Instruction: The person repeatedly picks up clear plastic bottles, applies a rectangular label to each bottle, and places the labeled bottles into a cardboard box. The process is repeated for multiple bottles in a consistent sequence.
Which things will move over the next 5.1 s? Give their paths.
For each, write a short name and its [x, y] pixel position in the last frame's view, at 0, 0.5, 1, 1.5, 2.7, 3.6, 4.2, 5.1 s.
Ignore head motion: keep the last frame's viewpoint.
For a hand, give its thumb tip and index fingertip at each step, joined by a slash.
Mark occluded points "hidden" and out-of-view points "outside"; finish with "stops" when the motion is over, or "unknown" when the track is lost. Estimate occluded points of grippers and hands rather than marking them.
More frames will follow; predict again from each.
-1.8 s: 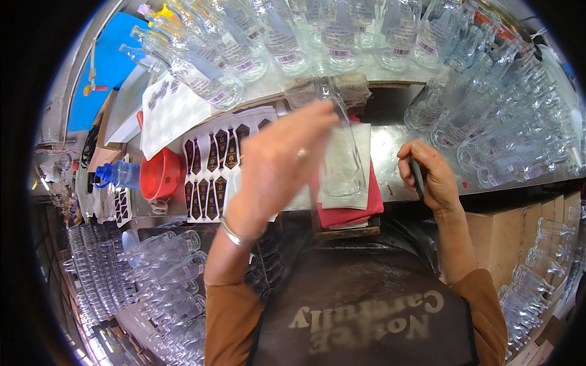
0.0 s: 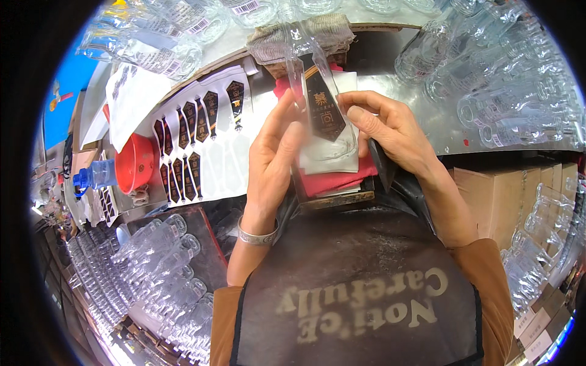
black squeegee card: [383, 167] [372, 165] [387, 132] [325, 32] [364, 97] [360, 90] [324, 27] [320, 79]
left hand: [301, 127]/[291, 95] [314, 127]/[293, 91] [317, 129]/[293, 92] [320, 130]/[295, 95] [287, 43]/[313, 67] [280, 54]/[314, 63] [271, 81]/[286, 75] [333, 161]/[268, 103]
right hand: [349, 114]/[341, 107] [336, 118]/[341, 104] [371, 84]/[356, 88] [328, 28]/[306, 10] [327, 42]/[328, 68] [324, 37]/[324, 66] [323, 18]/[310, 1] [318, 88]/[304, 70]

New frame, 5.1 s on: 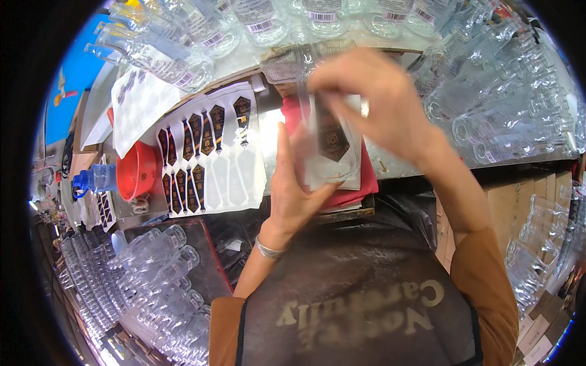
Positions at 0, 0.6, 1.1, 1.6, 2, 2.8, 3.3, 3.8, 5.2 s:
clear glass bottle: [327, 124] [319, 123] [324, 120] [322, 109] [325, 120] [329, 109] [330, 110] [330, 110] [325, 114]
black squeegee card: [330, 102] [329, 82] [329, 67] [308, 142] [318, 169] [388, 183] hidden hidden hidden
black tie-shaped label: [331, 135] [318, 130] [327, 129] [327, 100] [331, 128] [329, 123] [327, 120] [327, 120] hidden
clear barcode label: hidden hidden hidden hidden hidden hidden [128, 77] [144, 81] [345, 145]
left hand: [336, 179]/[277, 122] [329, 181]/[283, 121] [331, 181]/[285, 120] [338, 180]/[289, 121] [339, 180]/[285, 122] [341, 174]/[296, 122] [184, 122]/[148, 115] [175, 86]/[157, 83] [334, 165]/[339, 141]
right hand: [327, 111]/[316, 94] [364, 160]/[356, 150] [335, 55]/[327, 31] [334, 133]/[315, 127] [349, 171]/[335, 161] [368, 142]/[352, 140] [384, 157]/[383, 135] [389, 145]/[389, 130] [352, 172]/[355, 131]

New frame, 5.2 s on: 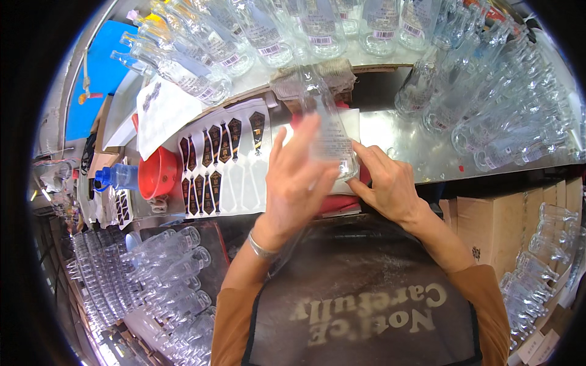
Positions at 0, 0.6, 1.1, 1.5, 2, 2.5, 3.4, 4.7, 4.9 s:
clear glass bottle: [328, 126] [326, 126] [327, 128] [326, 127] [329, 129] [328, 134] [332, 128] [335, 136] [333, 141]
black squeegee card: hidden [385, 190] [377, 178] [371, 180] [378, 128] [350, 114] [369, 157] [335, 104] [312, 131]
clear barcode label: [336, 148] [331, 133] [329, 136] [328, 135] [333, 136] [334, 140] [333, 137] [337, 138] [339, 148]
left hand: [334, 170]/[337, 148] [323, 146]/[310, 109] [319, 148]/[311, 114] [322, 146]/[315, 113] [325, 146]/[317, 113] [324, 146]/[313, 111] [338, 183]/[314, 126] [343, 181]/[295, 124] [348, 178]/[287, 128]
right hand: [353, 179]/[354, 141] [360, 163]/[359, 132] [342, 140]/[340, 113] [340, 140]/[339, 112] [389, 107]/[377, 106] [356, 104]/[348, 86] [341, 111]/[337, 125] [347, 93]/[339, 76] [322, 108]/[307, 92]

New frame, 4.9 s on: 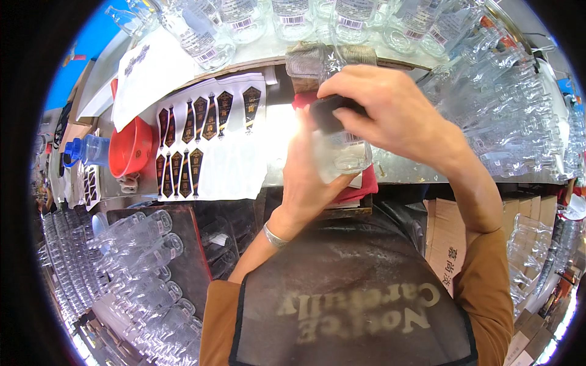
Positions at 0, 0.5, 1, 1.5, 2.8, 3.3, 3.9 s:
clear glass bottle: [341, 128] [344, 116] [327, 116] [326, 116] [510, 272] [501, 271] [504, 275]
black squeegee card: [331, 113] [379, 81] [343, 145] [377, 75] [503, 282] [499, 277] [517, 288]
clear barcode label: [348, 136] [345, 123] [327, 118] [322, 127] [505, 269] [498, 269] [500, 271]
left hand: [350, 169]/[299, 106] [348, 172]/[286, 110] [334, 173]/[294, 113] [330, 173]/[298, 117] [445, 211]/[454, 165] [451, 211]/[458, 171] [449, 205]/[455, 169]
right hand: [347, 91]/[335, 71] [358, 100]/[355, 86] [363, 137]/[358, 121] [378, 95]/[374, 64] [525, 267]/[528, 271] [518, 270]/[519, 275] [536, 275]/[538, 279]

